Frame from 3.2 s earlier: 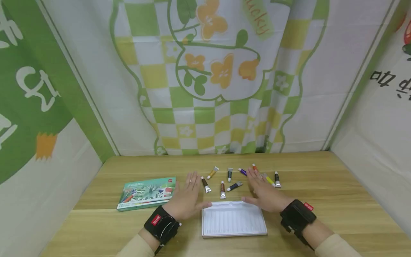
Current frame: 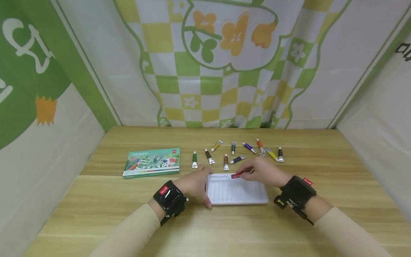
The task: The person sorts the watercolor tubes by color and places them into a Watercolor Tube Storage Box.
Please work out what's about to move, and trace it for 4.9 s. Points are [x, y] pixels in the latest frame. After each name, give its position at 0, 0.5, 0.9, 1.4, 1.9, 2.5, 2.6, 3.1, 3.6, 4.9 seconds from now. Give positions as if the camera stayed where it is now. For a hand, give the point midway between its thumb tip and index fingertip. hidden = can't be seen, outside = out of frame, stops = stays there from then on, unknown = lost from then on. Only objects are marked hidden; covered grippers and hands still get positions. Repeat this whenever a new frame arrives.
red paint tube: [238, 175] [217, 187] [214, 190] stops
reddish-brown paint tube: [226, 162] [226, 162] [226, 162] [226, 162] [226, 162] [226, 162] [226, 162] [225, 165] [224, 166] [219, 187]
right hand: [233, 175] [211, 183] [207, 186] [206, 186] [207, 189] [208, 189] [209, 187] [217, 165] [217, 167] [211, 177]

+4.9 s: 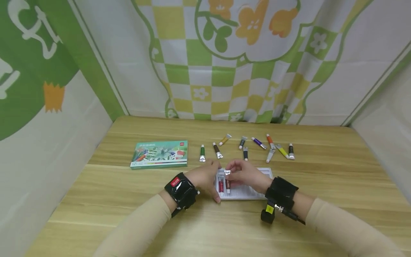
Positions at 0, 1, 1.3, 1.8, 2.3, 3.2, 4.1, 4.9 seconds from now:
right hand: [220, 173] [220, 179] [217, 185] [218, 186] [219, 187] [218, 169] [215, 131] [207, 151]

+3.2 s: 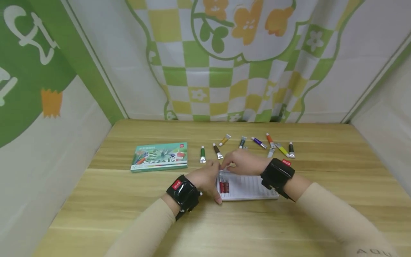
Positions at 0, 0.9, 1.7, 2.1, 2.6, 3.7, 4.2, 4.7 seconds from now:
dark brown paint tube: [218, 151] [218, 151] [217, 153] [218, 149] [229, 156] [230, 184] stops
right hand: [218, 170] [215, 132] [207, 152] [211, 149] [221, 157] [221, 182] [224, 183] [224, 186]

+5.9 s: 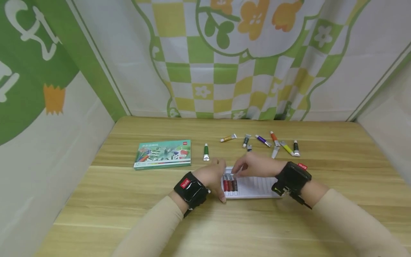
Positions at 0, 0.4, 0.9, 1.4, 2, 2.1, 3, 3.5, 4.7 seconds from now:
ochre paint tube: [228, 138] [228, 138] [228, 139] [228, 140] [237, 154] [241, 160] [239, 183] stops
right hand: [228, 172] [223, 142] [219, 137] [224, 142] [226, 152] [229, 158] [229, 179] [233, 183] [252, 150]

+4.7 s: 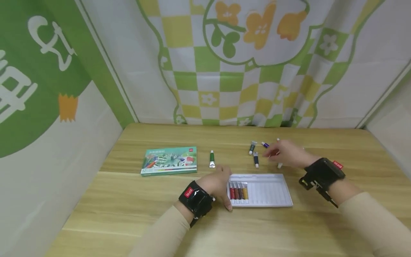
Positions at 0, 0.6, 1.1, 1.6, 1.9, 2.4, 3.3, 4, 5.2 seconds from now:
orange paint tube: hidden [279, 143] [279, 142] [273, 158] [262, 175] [255, 192] [251, 193] stops
right hand: [259, 157] [269, 144] [270, 143] [264, 159] [253, 172] [243, 184] [242, 192] [245, 193] [292, 146]

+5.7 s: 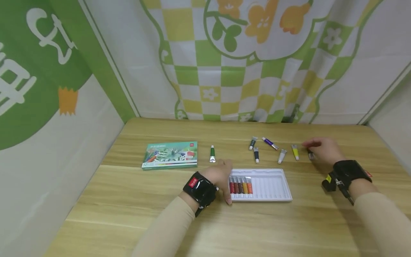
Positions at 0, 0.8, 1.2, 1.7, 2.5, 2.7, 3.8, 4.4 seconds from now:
black paint tube: [310, 153] [308, 151] [292, 154] [256, 183] [255, 187] stops
right hand: [298, 146] [298, 151] [279, 151] [245, 173] [245, 181] [246, 184] [247, 177] [242, 154]

